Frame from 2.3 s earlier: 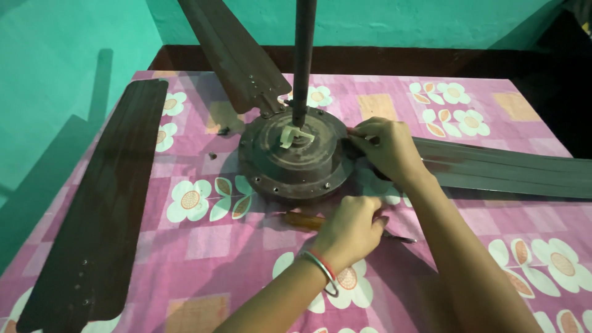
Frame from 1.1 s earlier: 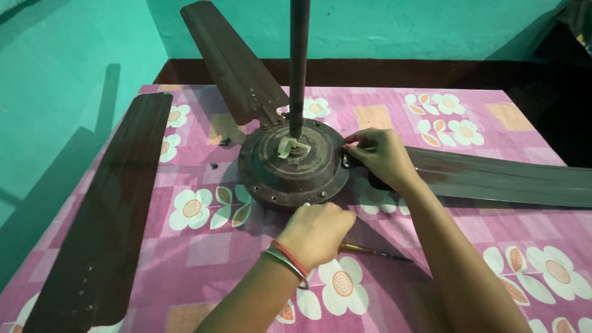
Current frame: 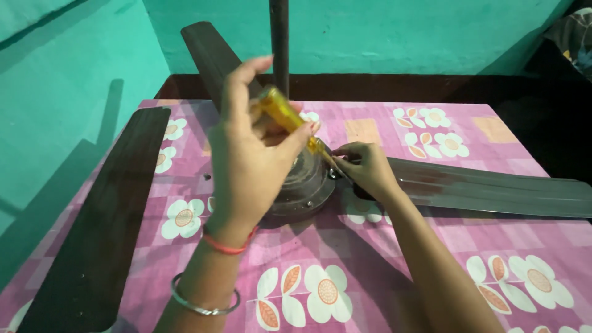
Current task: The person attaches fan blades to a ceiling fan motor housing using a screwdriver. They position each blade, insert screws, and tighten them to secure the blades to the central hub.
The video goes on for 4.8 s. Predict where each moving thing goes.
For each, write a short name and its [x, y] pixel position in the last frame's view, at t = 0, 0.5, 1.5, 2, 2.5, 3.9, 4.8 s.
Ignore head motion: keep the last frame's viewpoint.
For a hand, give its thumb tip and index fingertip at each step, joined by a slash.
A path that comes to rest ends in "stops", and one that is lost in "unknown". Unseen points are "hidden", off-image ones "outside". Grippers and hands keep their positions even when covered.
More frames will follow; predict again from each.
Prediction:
yellow-handled screwdriver: [302, 132] [344, 121] [344, 88] [346, 87] [346, 83] stops
left hand: [315, 122]/[272, 61] [359, 128]/[356, 63] [360, 95]/[351, 32] [358, 95]/[354, 29] [365, 83]/[359, 30] [359, 81]/[353, 34] [358, 78]/[356, 31]

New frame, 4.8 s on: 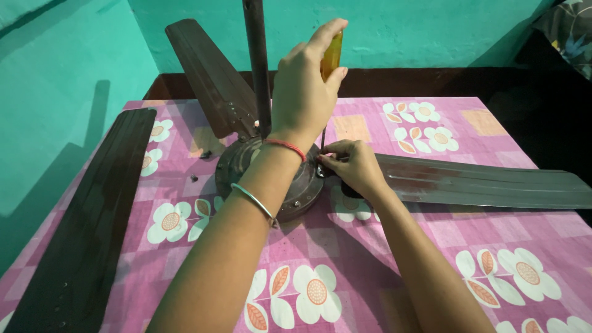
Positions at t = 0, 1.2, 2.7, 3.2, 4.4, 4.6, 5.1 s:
dark brown fan blade: [462, 183] [462, 183] [467, 183] [458, 182] [485, 160] stops
left hand: [344, 71]/[340, 21] [344, 62]/[340, 7] [342, 68]/[340, 14] [347, 69]/[350, 18] [338, 69]/[346, 15] [343, 63]/[340, 16] [341, 58]/[337, 6]
right hand: [321, 159]/[324, 152] [322, 159]/[325, 150] [427, 155]/[466, 139] [433, 176]/[435, 183] [443, 161]/[454, 162] [443, 159]/[447, 156] [442, 159]/[452, 157]

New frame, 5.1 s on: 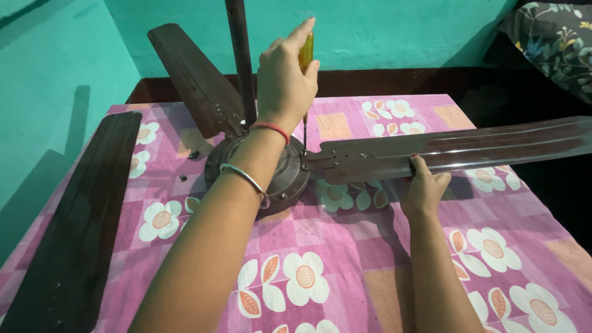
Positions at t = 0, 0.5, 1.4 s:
left hand: [318, 60]/[313, 14] [321, 63]/[312, 28] [315, 56]/[306, 12]

